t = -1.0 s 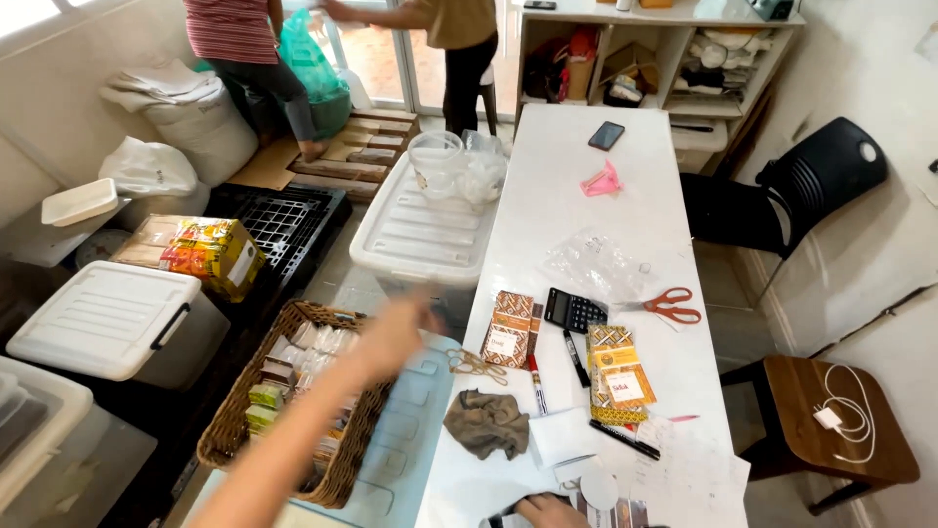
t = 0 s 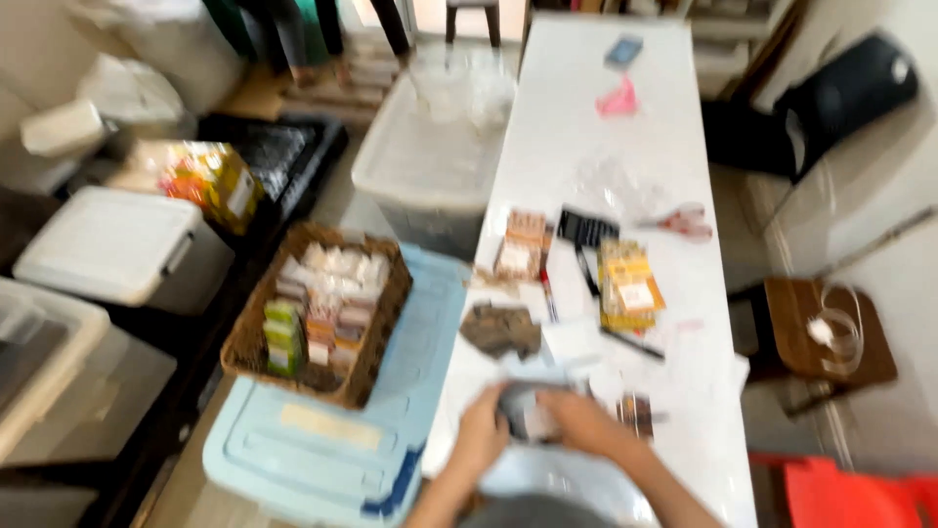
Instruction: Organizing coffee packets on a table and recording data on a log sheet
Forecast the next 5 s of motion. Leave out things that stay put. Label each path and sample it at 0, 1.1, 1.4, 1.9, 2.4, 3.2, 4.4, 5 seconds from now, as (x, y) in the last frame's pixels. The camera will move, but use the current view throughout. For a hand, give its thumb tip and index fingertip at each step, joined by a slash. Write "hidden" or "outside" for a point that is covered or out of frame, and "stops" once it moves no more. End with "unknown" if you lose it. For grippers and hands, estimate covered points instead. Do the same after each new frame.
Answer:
silver and white pouch with clear front: (525, 411) (479, 392) (474, 368) (485, 371) (467, 409) (477, 399) (495, 417) (497, 420)
stack of white coffee packets: (539, 421) (501, 403) (508, 382) (501, 367) (472, 412) (475, 396) (511, 402) (514, 406)
left hand: (496, 420)/(501, 370) (446, 396)/(454, 357) (432, 385)/(441, 336) (451, 388)/(465, 337) (440, 421)/(458, 379) (468, 434)/(432, 382) (456, 454)/(468, 451) (462, 455)/(472, 450)
right hand: (553, 436)/(540, 414) (528, 405)/(517, 399) (521, 386)/(522, 375) (519, 385)/(500, 349) (491, 422)/(458, 395) (511, 405)/(511, 361) (517, 421)/(524, 398) (522, 427)/(527, 403)

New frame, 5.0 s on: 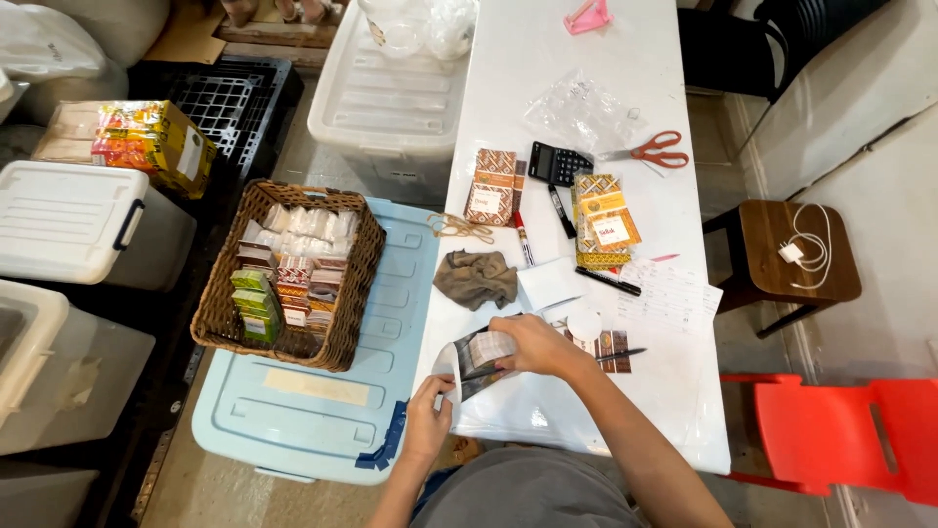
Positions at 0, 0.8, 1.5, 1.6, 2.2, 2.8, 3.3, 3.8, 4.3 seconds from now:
stack of white coffee packets: (491, 348) (494, 353) (495, 362) (494, 363) (494, 365) (479, 362) (471, 359) (476, 358) (484, 361)
right hand: (499, 368)/(503, 344) (500, 372)/(504, 350) (505, 380)/(504, 359) (506, 381)/(504, 359) (497, 384)/(492, 357) (489, 377)/(486, 353) (477, 379)/(473, 357) (480, 377)/(476, 353) (492, 379)/(493, 346)

